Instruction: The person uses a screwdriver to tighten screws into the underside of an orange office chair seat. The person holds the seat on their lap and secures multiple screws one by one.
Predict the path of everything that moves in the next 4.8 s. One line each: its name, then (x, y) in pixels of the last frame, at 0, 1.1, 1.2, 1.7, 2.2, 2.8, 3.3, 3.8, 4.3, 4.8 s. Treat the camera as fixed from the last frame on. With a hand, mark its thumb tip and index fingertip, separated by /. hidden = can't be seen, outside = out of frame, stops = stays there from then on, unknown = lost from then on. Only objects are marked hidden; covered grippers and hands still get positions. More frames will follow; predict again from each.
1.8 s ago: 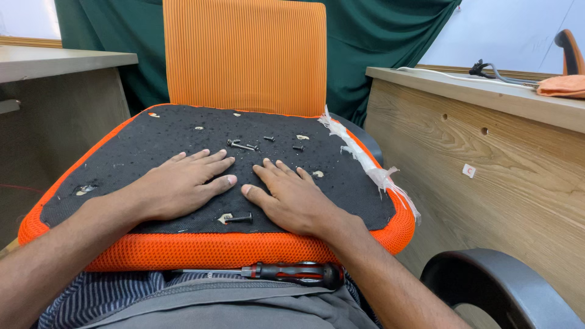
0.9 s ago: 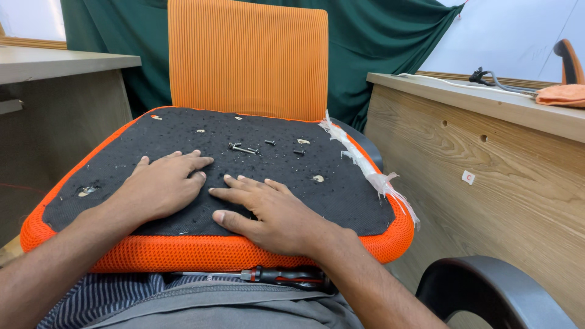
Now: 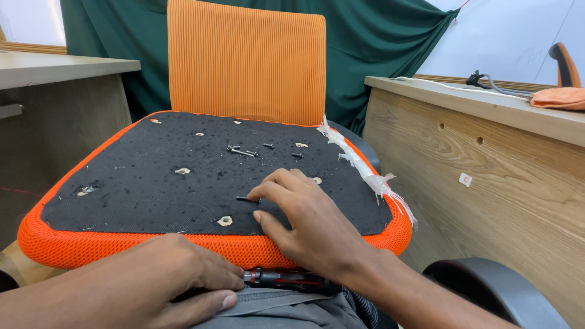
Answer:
red and black screwdriver: (270, 279) (260, 219) (255, 194) (305, 145) (343, 142) (337, 146) (315, 144) (313, 142) (249, 138) (163, 134)
long black screw: (248, 199) (247, 200) (247, 200) (247, 200) (253, 204) (243, 194) (236, 194) (222, 176) (222, 195) (222, 215)
left hand: (229, 302)/(236, 298) (243, 223)/(241, 215) (222, 203)/(212, 213) (249, 167)/(239, 167) (250, 206)/(251, 194) (241, 200)/(241, 194) (236, 199)/(244, 191) (227, 188)/(223, 172) (161, 163)/(161, 162) (54, 188)/(68, 183)
right hand: (260, 219)/(257, 201) (268, 234)/(282, 246) (270, 200)/(268, 199) (319, 117)/(299, 131) (333, 140)/(331, 139) (326, 143)/(324, 145) (294, 160)/(303, 143) (288, 160)/(295, 154) (217, 152)/(231, 151) (124, 153)/(144, 142)

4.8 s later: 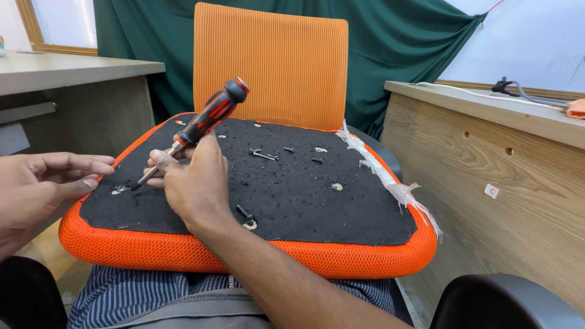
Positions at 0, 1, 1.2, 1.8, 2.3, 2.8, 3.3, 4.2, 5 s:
red and black screwdriver: (192, 133) (151, 126) (154, 127) (160, 126) (137, 111) (113, 100) (112, 98) (106, 99) (124, 97)
left hand: (90, 181)/(102, 177) (99, 184)/(116, 178) (109, 187)/(121, 184) (117, 190)/(124, 185) (120, 178)/(127, 174) (118, 178)/(126, 172) (123, 175)/(132, 169) (125, 177)/(130, 167) (128, 170)/(137, 161)
right hand: (156, 151)/(175, 141) (121, 145)/(143, 139) (124, 145)/(145, 138) (131, 143)/(153, 132) (115, 137)/(139, 127) (83, 88)/(99, 104) (86, 86)/(84, 90) (76, 97)/(92, 93) (117, 98)/(116, 95)

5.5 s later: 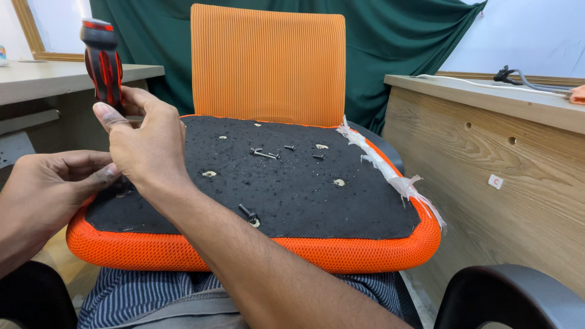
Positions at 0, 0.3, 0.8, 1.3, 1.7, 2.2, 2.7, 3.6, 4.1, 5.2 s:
red and black screwdriver: (111, 101) (114, 103) (110, 102) (113, 100) (115, 101) (128, 104) (125, 101) (131, 103) (135, 103) (136, 104)
left hand: (111, 172)/(121, 167) (115, 172)/(124, 168) (115, 170)/(127, 166) (117, 170)/(130, 163) (114, 172)/(128, 161) (120, 166)/(134, 160) (104, 156)/(118, 152) (117, 158)/(133, 157) (120, 162)/(134, 160) (121, 165)/(134, 161)
right hand: (95, 104)/(107, 89) (97, 109)/(106, 98) (95, 108)/(106, 98) (96, 106)/(106, 95) (103, 112)/(110, 102) (116, 110)/(120, 103) (117, 99)/(120, 90) (133, 100)/(133, 90) (128, 100)/(129, 95) (121, 108)/(126, 112)

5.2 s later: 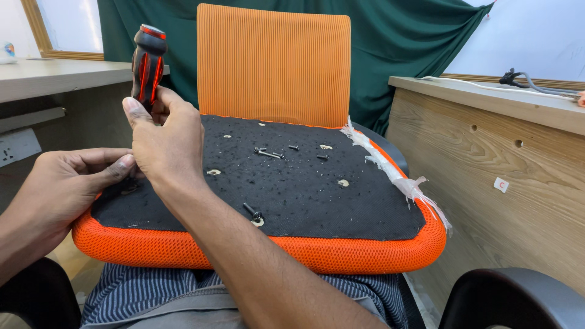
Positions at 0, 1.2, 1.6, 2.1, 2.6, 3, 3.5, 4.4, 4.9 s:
left hand: (127, 161)/(139, 158) (130, 165)/(143, 164) (131, 165)/(143, 166) (129, 163)/(141, 168) (124, 158)/(140, 163) (130, 164)/(144, 174) stops
right hand: (129, 104)/(133, 108) (141, 96)/(142, 90) (138, 98)/(142, 92) (138, 99)/(142, 89) (136, 99)/(134, 88) (147, 100)/(148, 91) (142, 98)/(143, 98) (134, 99)/(139, 107) (140, 105)/(145, 103)

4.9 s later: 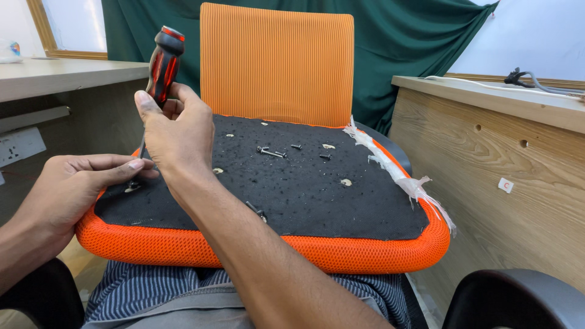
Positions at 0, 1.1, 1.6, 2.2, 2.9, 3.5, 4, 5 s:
red and black screwdriver: (154, 98) (147, 95) (150, 96) (144, 92) stops
right hand: (145, 102)/(150, 100) (147, 92)/(147, 78) (133, 94)/(138, 95) (139, 91)/(141, 81) (130, 103)/(132, 100) (144, 89)/(143, 80) (133, 92)/(137, 90) (131, 97)/(134, 96)

